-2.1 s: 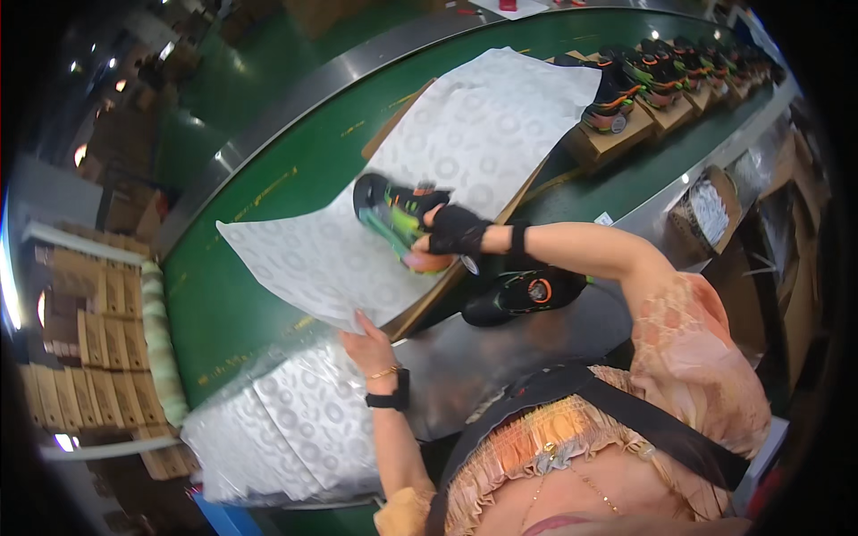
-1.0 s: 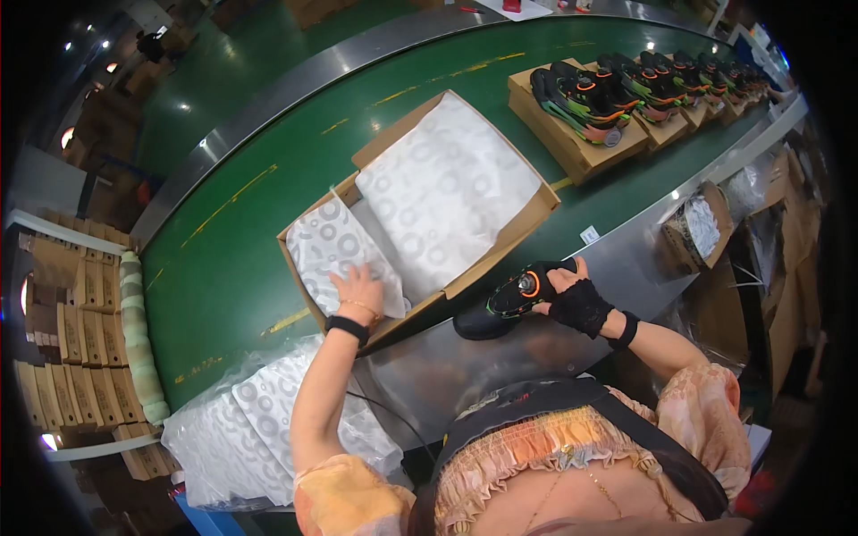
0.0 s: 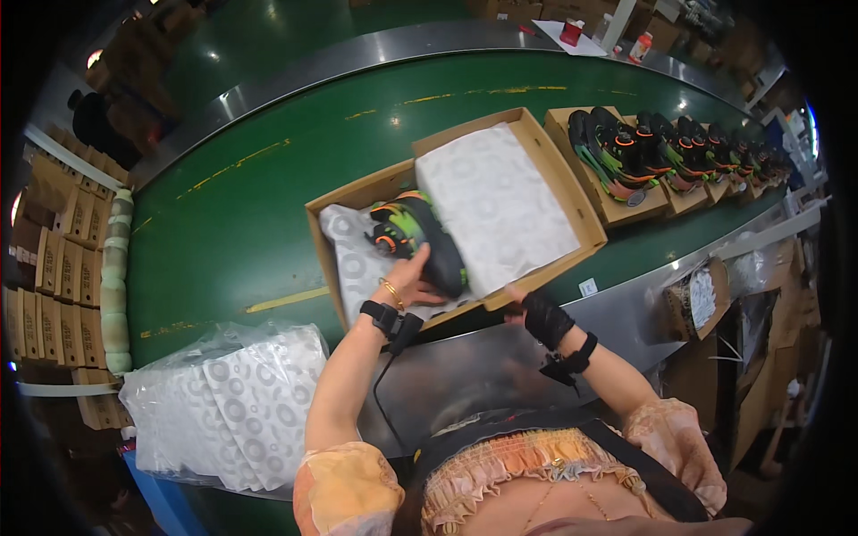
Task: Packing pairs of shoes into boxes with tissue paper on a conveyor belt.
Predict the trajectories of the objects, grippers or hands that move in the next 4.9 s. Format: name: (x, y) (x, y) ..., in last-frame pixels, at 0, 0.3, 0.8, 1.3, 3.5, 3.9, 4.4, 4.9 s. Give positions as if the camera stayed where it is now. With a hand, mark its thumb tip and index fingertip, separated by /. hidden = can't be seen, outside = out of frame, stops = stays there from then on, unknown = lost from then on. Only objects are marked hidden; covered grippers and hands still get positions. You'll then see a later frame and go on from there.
brown 361 kids shoebox: (453, 221) (428, 242) (429, 245) (202, 443) hidden hidden hidden hidden
brown 361 kids shoebox: (610, 188) (610, 188) (610, 188) (610, 188) (610, 188) (595, 171) (578, 210) (556, 217)
black and green sneaker: (606, 158) (606, 158) (606, 158) (606, 158) (545, 321) (589, 338) (569, 336) (569, 336)
black and green sneaker: (630, 145) (630, 145) (630, 145) (630, 145) (564, 371) (563, 382) stops
left hand: (425, 249)/(431, 265) (373, 265)/(386, 262) (378, 275)/(394, 271) (231, 527)/(223, 489) (733, 496)/(754, 481) (589, 334)/(577, 320) (573, 280)/(540, 242) (592, 294)/(571, 255)
right hand: (503, 297)/(500, 291) (526, 288)/(514, 265) (513, 292)/(492, 274) (564, 297)/(571, 286) (593, 347)/(599, 335) (579, 221)/(570, 193) (619, 264)/(639, 221) (609, 293)/(621, 262)

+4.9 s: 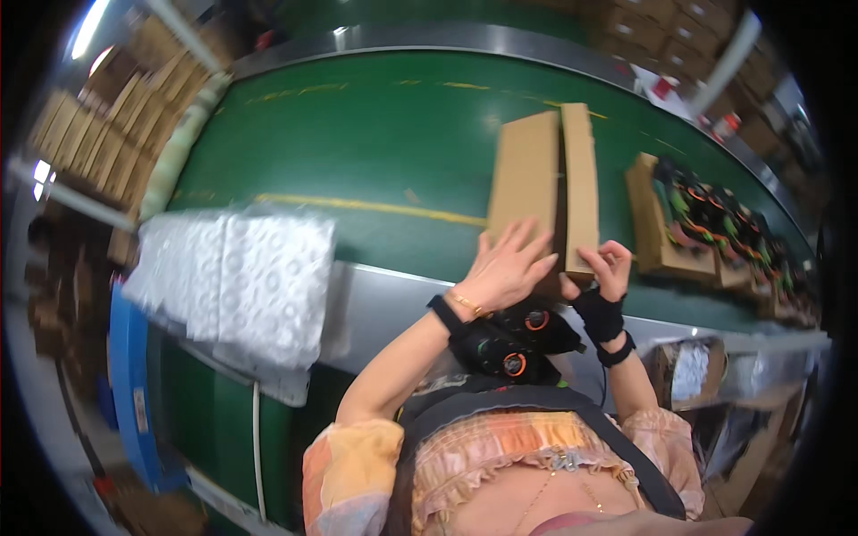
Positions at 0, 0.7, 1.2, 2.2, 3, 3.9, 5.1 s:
brown 361 kids shoebox: (543, 194) (548, 207) (548, 207) (548, 207) (548, 207) (533, 216) (513, 212)
patterned white tissue sheet: hidden hidden (230, 287) (203, 273) (227, 276) (232, 281) (214, 279)
left hand: (549, 268)/(545, 229) (441, 246)/(429, 231) (191, 337)/(200, 348) (106, 281)/(114, 301) (305, 296)/(292, 266) (295, 285)/(286, 286) (253, 277)/(251, 277)
right hand: (568, 279)/(586, 252) (606, 221)/(631, 194) (478, 269)/(462, 237) (302, 341)/(277, 315) (445, 252)/(449, 229) (484, 278)/(485, 273) (472, 275)/(473, 270)

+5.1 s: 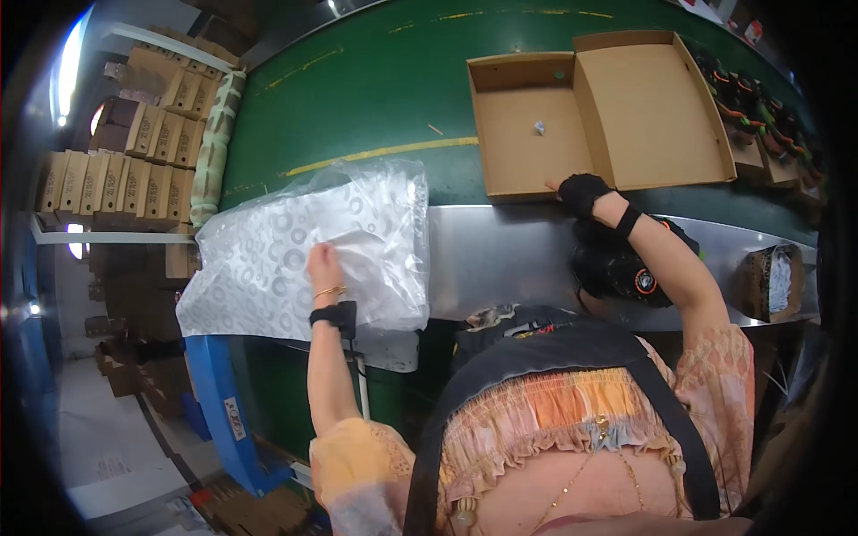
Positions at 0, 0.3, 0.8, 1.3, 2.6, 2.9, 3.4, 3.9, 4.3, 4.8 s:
brown 361 kids shoebox: (597, 118) (535, 94) stops
black and green sneaker: (597, 239) (597, 239) (597, 239) (597, 239) (693, 136) (612, 60) (479, 151) hidden hidden hidden
black and green sneaker: (627, 277) (627, 277) (627, 277) (627, 277) (627, 277) (627, 277) (627, 277) (645, 242) (562, 247) (485, 120)
patterned white tissue sheet: (288, 261) (263, 191) (484, 102) (598, 136) (566, 96) (507, 118) (567, 92) (583, 112) (565, 106) (565, 106)
left hand: (330, 247)/(328, 248) (230, 194)/(233, 185) (552, 95)/(538, 45) (429, 133)/(406, 150) (375, 130)/(369, 130) (369, 126)/(366, 125) (407, 65)/(429, 67) (518, 166)/(521, 128) (533, 245)/(537, 179) (488, 109)/(492, 115)
right hand: (560, 194)/(558, 189) (538, 228)/(515, 183) (649, 85)/(643, 88) (763, 181)/(761, 182) (683, 182)/(702, 152) (636, 110)/(642, 81) (488, 138)/(504, 139) (662, 263)/(694, 239) (573, 252)/(586, 203) (563, 250)/(562, 222)

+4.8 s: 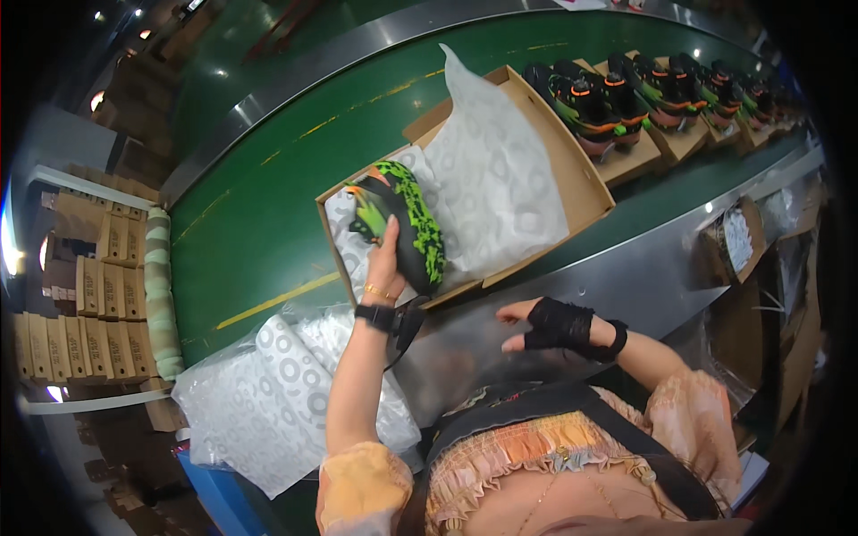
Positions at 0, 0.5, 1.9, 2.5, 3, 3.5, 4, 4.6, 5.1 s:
brown 361 kids shoebox: (463, 194) (434, 200) (177, 453) hidden hidden hidden hidden hidden hidden
brown 361 kids shoebox: (623, 154) (623, 154) (623, 154) (623, 154) (575, 130) (539, 183) (501, 181) stops
black and green sneaker: (574, 107) (574, 107) (560, 108) (517, 283) stops
black and green sneaker: (610, 99) (610, 99) (601, 94) (543, 345) stops
left hand: (398, 224)/(404, 224) (366, 252)/(380, 247) (245, 519)/(247, 502) (505, 302)/(489, 276) (551, 236)/(533, 210) (480, 277)/(475, 262) (279, 401)/(261, 402) (239, 395)/(233, 396) (353, 384)/(329, 372)
right hand: (510, 339)/(502, 310) (525, 248)/(509, 223) (582, 149)/(584, 126) (563, 293)/(552, 278) (578, 208)/(590, 154) (739, 248)/(741, 244) (743, 202)/(742, 196) (517, 252)/(485, 227) (498, 326)/(468, 310)

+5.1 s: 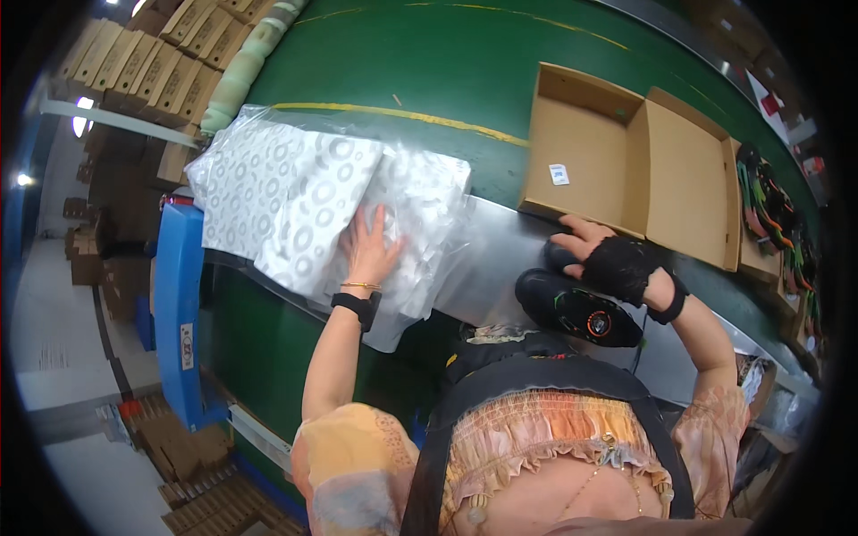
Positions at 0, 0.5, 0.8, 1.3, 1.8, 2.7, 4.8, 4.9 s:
black and green sneaker: (579, 310) (579, 310) (579, 310) (579, 310) (579, 310) (579, 310) (645, 246) (645, 244)
patterned white tissue sheet: (315, 208) (326, 199) (333, 196) (404, 211) (491, 122) (675, 132) (632, 121) (634, 114)
left hand: (394, 237)/(379, 212) (354, 219)/(361, 217) (346, 193)/(358, 189) (428, 226)/(431, 213) (479, 228)/(491, 216) (519, 50)/(501, 89) (597, 219)/(602, 171) (602, 236)/(610, 185)
right hand: (573, 268)/(558, 235) (458, 262)/(438, 245) (410, 282)/(414, 244) (445, 213)/(463, 224) (618, 129)/(614, 131) (784, 246)/(808, 233) (634, 286)/(642, 260) (640, 278)/(646, 258)

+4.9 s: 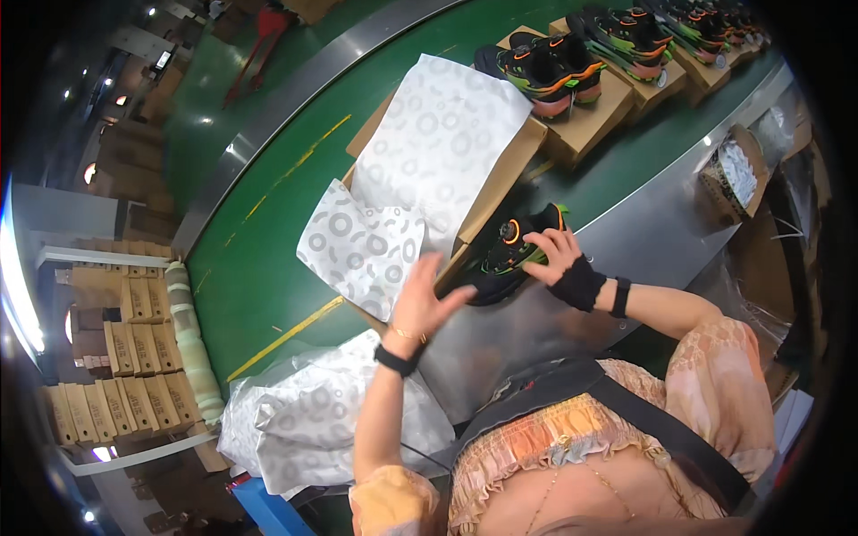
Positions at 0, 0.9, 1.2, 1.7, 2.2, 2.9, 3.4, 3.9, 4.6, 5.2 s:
brown 361 kids shoebox: (449, 214) (407, 193) (413, 177) (432, 215) (445, 207) (454, 207) (444, 205) (236, 375) outside hidden
black and green sneaker: (509, 255) (384, 226) (402, 215) hidden hidden hidden hidden hidden hidden hidden
pair of black and green sneakers: (540, 74) (540, 74) (540, 74) (540, 74) (540, 74) (540, 74) (540, 74) (540, 74) (542, 262) (571, 290)
left hand: (470, 297)/(440, 253) (375, 225)/(397, 225) (381, 251)/(397, 248) (407, 278)/(421, 280) (409, 270)/(411, 266) (430, 277)/(438, 275) (410, 273)/(431, 264) (366, 485)/(310, 476) (373, 405)/(338, 415) (346, 284)/(355, 290)
right hand: (539, 272)/(521, 261) (480, 213)/(480, 215) (490, 215)/(485, 193) (519, 237)/(489, 228) (521, 241)/(493, 228) (526, 239)/(499, 226) (513, 224)/(485, 214) (527, 145)/(519, 108) (601, 266)/(607, 259) (625, 145)/(626, 142)

